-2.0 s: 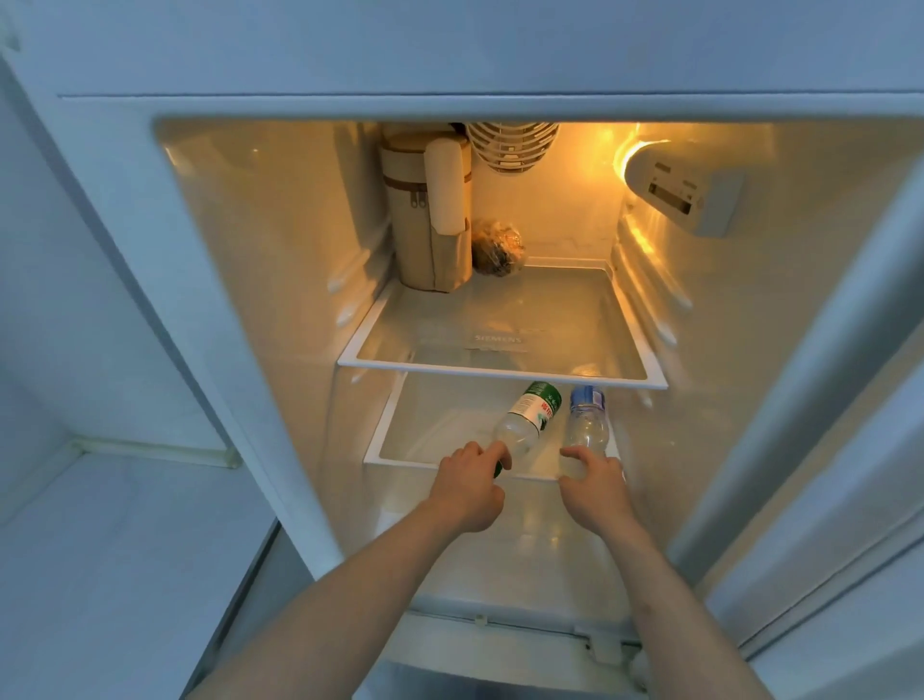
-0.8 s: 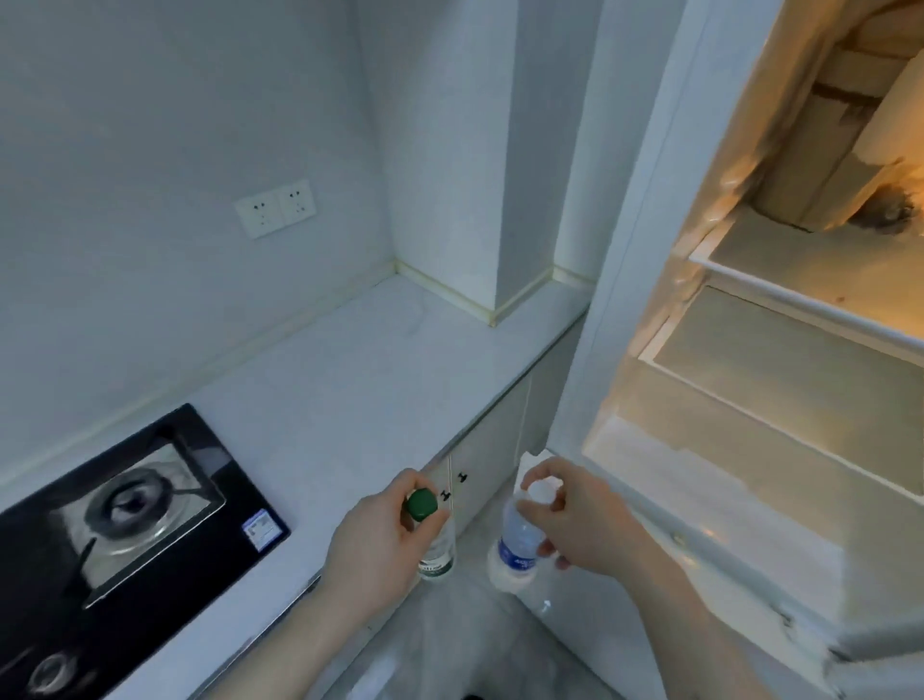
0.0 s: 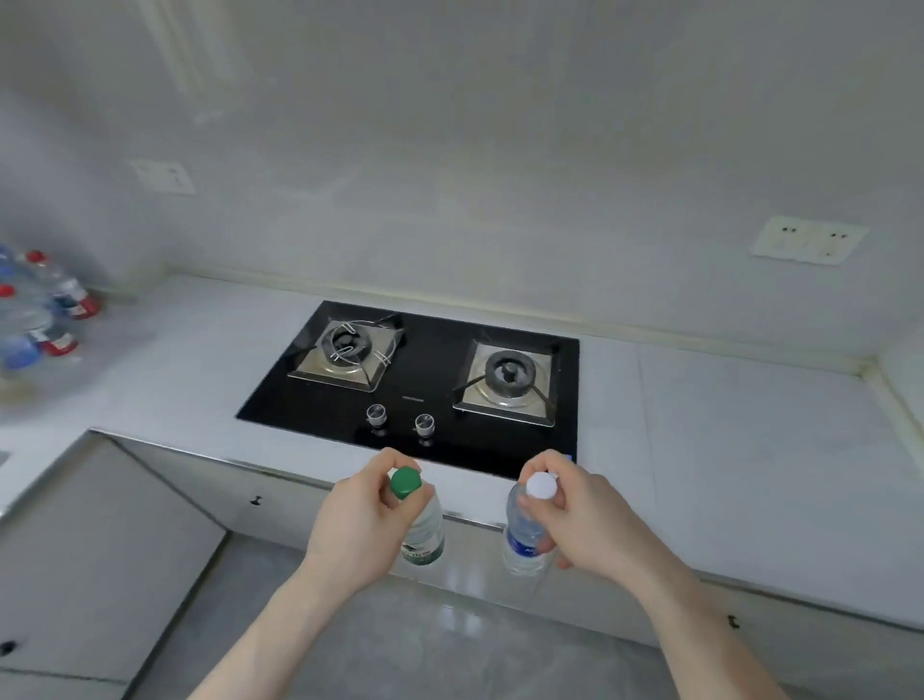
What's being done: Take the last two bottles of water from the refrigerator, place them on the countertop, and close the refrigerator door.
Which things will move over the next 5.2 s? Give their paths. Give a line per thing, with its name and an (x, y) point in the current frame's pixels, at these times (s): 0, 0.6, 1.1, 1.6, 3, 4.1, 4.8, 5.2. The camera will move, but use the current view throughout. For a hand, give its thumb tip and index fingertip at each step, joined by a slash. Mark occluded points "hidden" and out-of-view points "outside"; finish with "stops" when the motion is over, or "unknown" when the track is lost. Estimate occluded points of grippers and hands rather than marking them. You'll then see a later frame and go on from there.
green-capped water bottle: (419, 522) (155, 522) (55, 500) (46, 392) (54, 294) (52, 299) (44, 301) (44, 301)
white-capped water bottle with blue label: (528, 525) (262, 477) (152, 446) (129, 351) (95, 282) (71, 282) stops
left hand: (426, 487)/(414, 481) (137, 476)/(119, 479) (19, 452)/(1, 456) (18, 346)/(2, 347) (34, 258)/(27, 255) (23, 267)/(20, 264) outside (10, 281)/(19, 267)
right hand: (529, 490)/(525, 489) (236, 444)/(231, 435) (111, 406)/(105, 402) (92, 318)/(90, 314) (67, 252)/(67, 249) (45, 257)/(42, 256) (36, 266)/(31, 251) (52, 274)/(49, 253)

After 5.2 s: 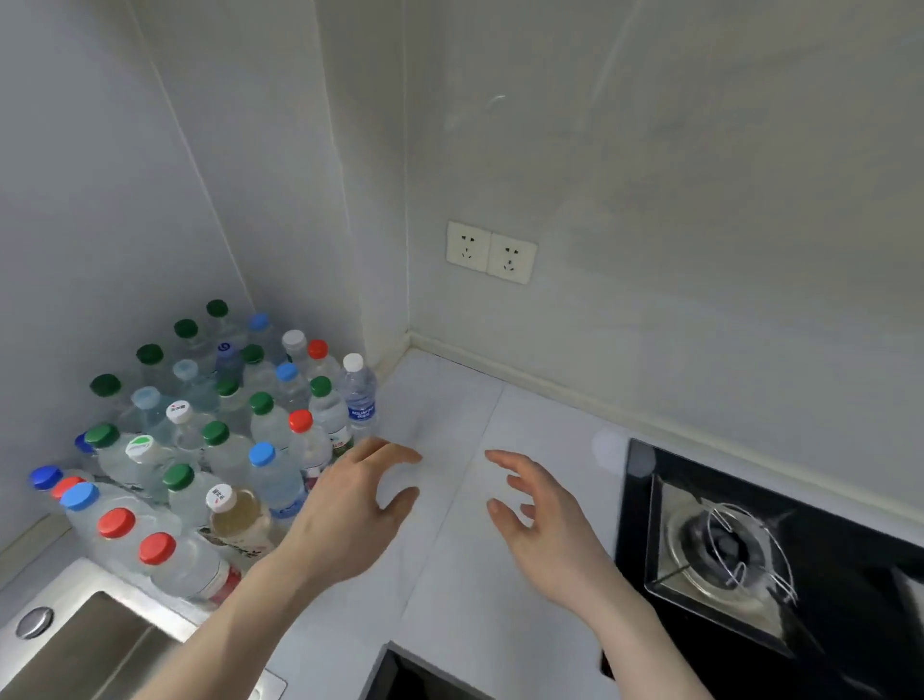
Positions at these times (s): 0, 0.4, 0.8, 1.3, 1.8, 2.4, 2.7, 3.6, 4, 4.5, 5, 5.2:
left hand: (415, 484)/(422, 453) outside/(705, 682) outside unknown
right hand: (498, 496)/(489, 452) outside unknown

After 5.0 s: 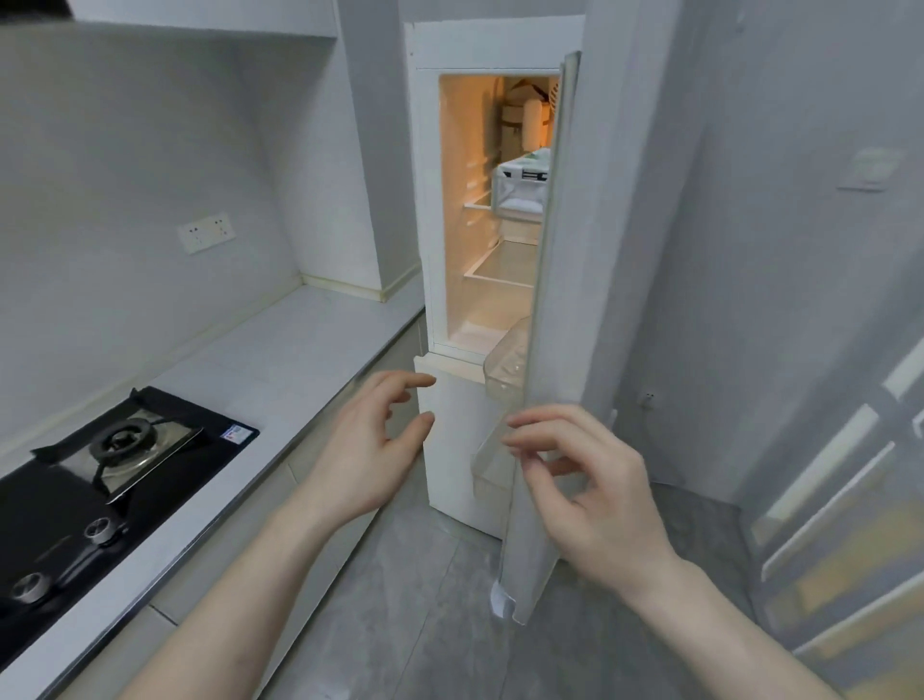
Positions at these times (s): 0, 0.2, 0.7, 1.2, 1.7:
white upper refrigerator door: (585, 296) (564, 268) (501, 227) (465, 191) (497, 182)
left hand: (426, 412)/(433, 381) (450, 397)/(449, 355) (407, 329)/(394, 311) (363, 267)/(357, 259) (375, 227)/(371, 222)
right hand: (534, 452)/(511, 445) (558, 417)/(543, 389) (513, 367)/(510, 308) (477, 299)/(480, 248) (496, 268)/(507, 222)

